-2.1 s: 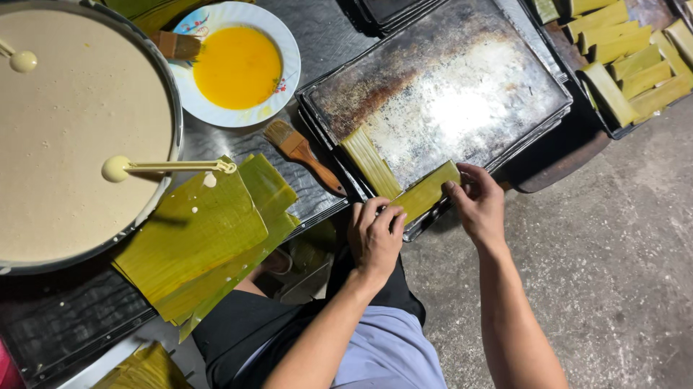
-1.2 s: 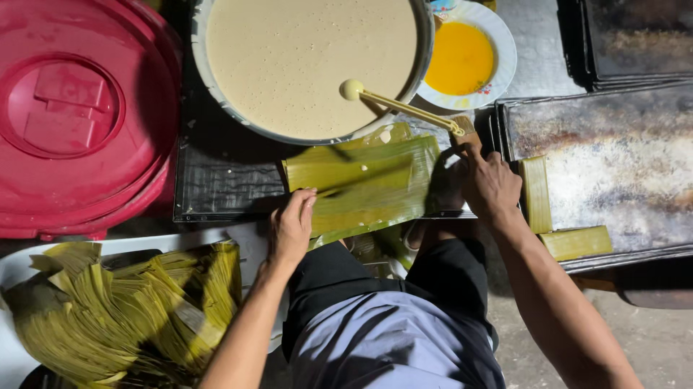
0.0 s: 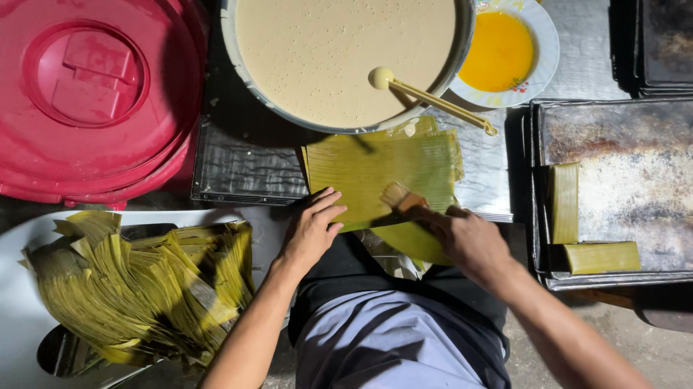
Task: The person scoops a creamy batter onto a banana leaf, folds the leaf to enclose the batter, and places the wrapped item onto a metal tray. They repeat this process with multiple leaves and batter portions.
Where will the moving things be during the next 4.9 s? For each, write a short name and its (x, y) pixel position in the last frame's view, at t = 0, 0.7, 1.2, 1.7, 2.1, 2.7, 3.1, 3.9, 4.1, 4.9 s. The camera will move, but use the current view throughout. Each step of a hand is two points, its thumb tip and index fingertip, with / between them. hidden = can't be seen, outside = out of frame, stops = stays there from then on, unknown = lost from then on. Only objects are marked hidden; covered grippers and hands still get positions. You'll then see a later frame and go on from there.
wooden-handled pastry brush: (414, 205) (509, 142) stops
yellow plastic scoop: (433, 100) (433, 100) (492, 9) (425, 193) (427, 207) (432, 94) stops
olive banana leaf wrapper: (379, 176) (379, 183) (378, 175) (377, 181) (383, 183) (380, 172) (393, 185) (418, 192) (416, 188) (566, 198)
left hand: (343, 223)/(345, 210) (336, 215)/(342, 205) (344, 219)/(344, 209) (344, 221)/(342, 214) (345, 229)/(346, 222) (352, 179)/(350, 163) (359, 200)/(354, 193) (394, 219)/(365, 169) (362, 226)/(374, 199) (422, 187)/(427, 183)
right hand: (442, 216)/(433, 203) (498, 145)/(507, 129) (512, 39)/(502, 20) (462, 201)/(444, 187) (453, 224)/(442, 207) (416, 169)/(409, 153) (423, 210)/(423, 177) (444, 199)/(459, 175) (437, 185)/(445, 176) (525, 207)/(526, 200)

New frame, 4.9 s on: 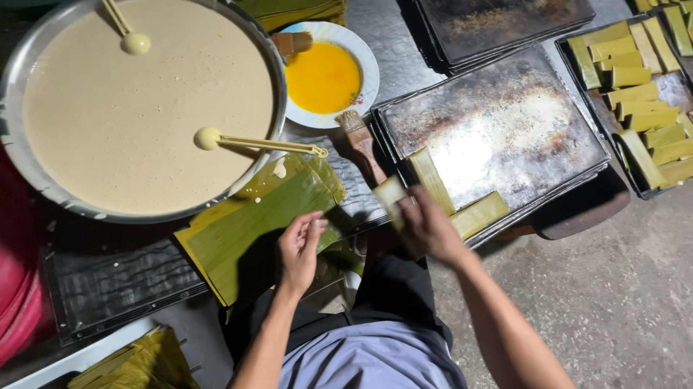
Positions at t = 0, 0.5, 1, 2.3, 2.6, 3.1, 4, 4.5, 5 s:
wooden-handled pastry brush: (363, 146) (363, 146) (358, 123) (352, 148) stops
yellow plastic scoop: (262, 144) (262, 144) (262, 144) (268, 153) (260, 96) (299, 183) (241, 161) (261, 162) (261, 162)
olive banana leaf wrapper: (394, 203) (435, 179) (445, 183) stops
dark green banana leaf wrapper: (265, 232) (259, 246) (249, 241) (266, 235) (264, 234) (270, 241) (280, 228) (278, 233) (285, 239)
left hand: (315, 223)/(320, 216) (263, 303)/(259, 287) (250, 285)/(251, 273) (258, 285)/(254, 276) (256, 285)/(251, 277) (252, 289)/(247, 281) (243, 249)/(236, 243) (242, 249)/(239, 244) (248, 254)/(238, 248)
right hand: (404, 204)/(405, 197) (423, 166)/(444, 148) (372, 144)/(367, 134) (331, 163)/(333, 144) (303, 119)/(287, 101) (338, 174)/(324, 167) (280, 179)/(264, 169) (307, 213)/(295, 199) (317, 254)/(312, 214)

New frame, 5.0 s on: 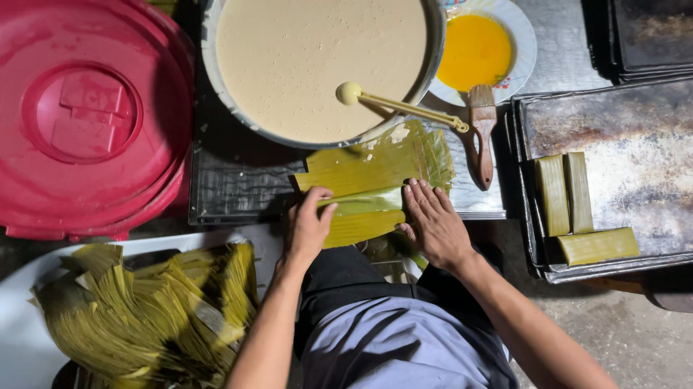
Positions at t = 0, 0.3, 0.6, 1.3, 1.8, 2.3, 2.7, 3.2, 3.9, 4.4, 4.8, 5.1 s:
wooden-handled pastry brush: (483, 133) (483, 133) (483, 133) (483, 133) (483, 133) (483, 133) (492, 128) (459, 124) (479, 138) (478, 147) stops
yellow plastic scoop: (403, 108) (403, 108) (403, 108) (403, 108) (403, 108) (403, 108) (403, 108) (403, 108) (403, 108) (400, 70) (448, 84) (405, 197)
dark green banana leaf wrapper: (370, 201) (368, 202) (380, 202) (368, 194) (499, 208) (567, 205) (589, 199) stops
yellow-green banana leaf wrapper: (363, 225) (363, 225) (363, 225) (363, 225) (363, 225) (363, 225) (363, 194) (354, 194) (363, 191) stops
left hand: (337, 203)/(330, 194) (342, 195)/(339, 182) (373, 220)/(341, 184) (342, 201)/(344, 189) (491, 175)/(492, 158) (555, 181)/(558, 166) (361, 247)/(358, 228) (348, 241)/(344, 219) (332, 234)/(339, 222) (341, 230)/(340, 225) stops
right hand: (400, 224)/(408, 185) (398, 223)/(406, 186) (415, 206)/(421, 179) (404, 211)/(399, 179) (531, 234)/(533, 219) (589, 234)/(614, 221) (481, 180)/(493, 148) (472, 159)/(474, 137) (481, 164)/(484, 139) (436, 97)/(428, 77) (472, 90)/(465, 86) (439, 203)/(423, 191)

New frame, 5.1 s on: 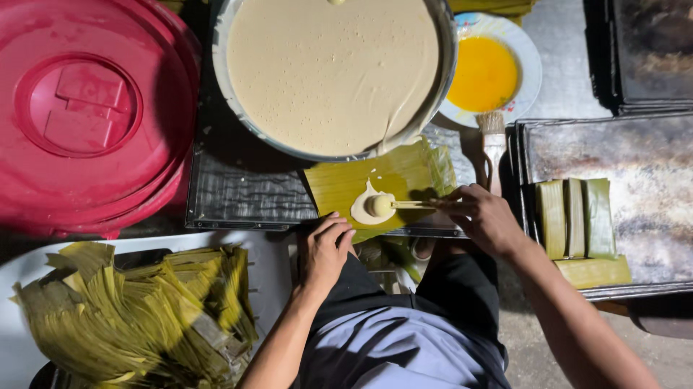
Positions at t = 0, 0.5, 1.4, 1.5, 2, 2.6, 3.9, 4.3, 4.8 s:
wooden-handled pastry brush: (494, 155) (494, 155) (494, 155) (494, 155) (494, 155) (494, 155) (494, 155) (494, 155) (501, 119)
yellow plastic scoop: (420, 204) (424, 173) (421, 117) stops
yellow-green banana leaf wrapper: (374, 192) (379, 199) (377, 204) (377, 206) (380, 207) (395, 204) (570, 162) stops
green banana leaf piece: hidden hidden (380, 239) (380, 239) (380, 239) (380, 239) (380, 239) (392, 192) (395, 247)
left hand: (351, 232)/(348, 227) (351, 228)/(349, 223) (352, 207)/(354, 192) (353, 205)/(354, 196) (347, 212)/(343, 204) (387, 214)/(351, 182) (545, 166)/(542, 148) (467, 220)/(465, 210) (373, 276)/(370, 268)
right hand: (454, 213)/(438, 200) (464, 200)/(450, 181) (398, 189)/(395, 179) (401, 192)/(398, 183) (414, 229)/(421, 191) (426, 209)/(430, 190) (608, 165)/(612, 158) (603, 173)/(613, 169) (512, 142)/(510, 129)

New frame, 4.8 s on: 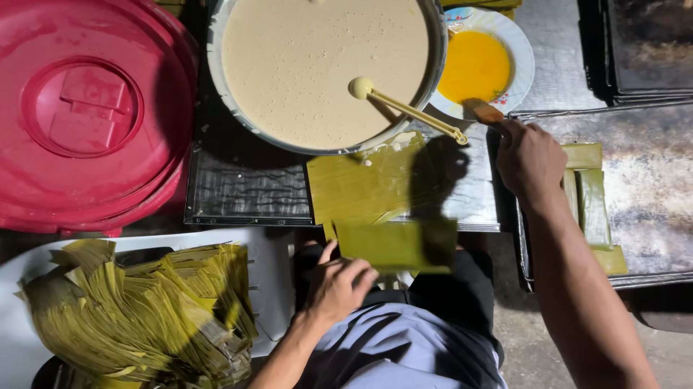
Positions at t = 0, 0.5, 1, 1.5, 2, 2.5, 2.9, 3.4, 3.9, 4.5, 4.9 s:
wooden-handled pastry brush: (493, 117) (377, 196) (484, 152) stops
yellow plastic scoop: (409, 110) (409, 110) (409, 110) (454, 39) (414, 205) (416, 168) (412, 117) stops
yellow-green banana leaf wrapper: (368, 184) (365, 195) (374, 190) (373, 190) (372, 191) (376, 199) (377, 195) (372, 201) (372, 204) (378, 200) (379, 197)
left hand: (370, 274)/(366, 266) (326, 226)/(329, 217) (331, 230)/(332, 226) (333, 228)/(331, 223) (343, 230)/(343, 222) (346, 225)/(344, 222) (346, 202)/(345, 181) (342, 211)/(349, 202) (339, 203)/(332, 193) (371, 224)/(350, 187) (346, 223)/(357, 202)
right hand: (503, 139)/(502, 126) (402, 232)/(390, 200) (484, 148)/(492, 125) (473, 56)/(464, 43) (453, 206)/(432, 193) (453, 195)/(439, 177) (413, 179)/(405, 167) (413, 210)/(404, 197) (408, 230)/(414, 193) (420, 207)/(426, 187) (400, 193)/(407, 190)

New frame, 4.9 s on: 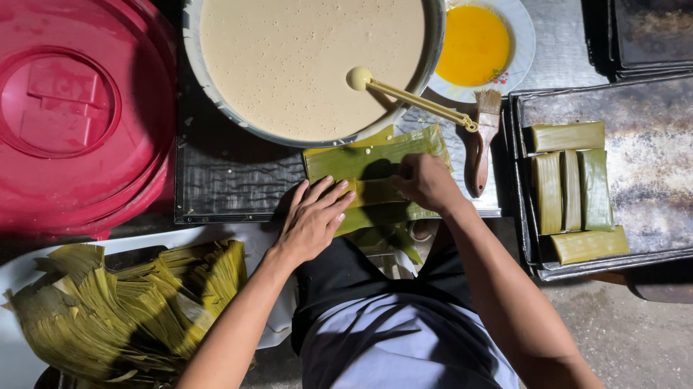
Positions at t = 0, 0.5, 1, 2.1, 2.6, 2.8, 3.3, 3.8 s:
wooden-handled pastry brush: (484, 138) (484, 138) (484, 138) (496, 108) (362, 201) (441, 178) (446, 109) (446, 109)
yellow plastic scoop: (414, 100) (414, 100) (414, 100) (414, 100) (414, 100) (414, 100) (406, 106) (453, 38)
yellow-green banana leaf wrapper: (376, 191) (417, 185) (619, 90) (564, 121) stops
dark green banana leaf wrapper: (368, 162) (368, 162) (368, 162) (368, 181) (370, 175) (369, 178) (376, 184) (372, 187)
left hand: (341, 217)/(351, 195) (364, 185)/(369, 177) (529, 128)/(528, 106) (333, 232)/(347, 216) (339, 224)/(340, 216) stops
right hand: (396, 183)/(403, 179) (441, 197)/(439, 187) (598, 116)/(600, 110) (506, 130)/(500, 118) (399, 227)/(402, 216) (465, 190)/(467, 183) (448, 129)/(446, 105) (483, 56)/(480, 49)

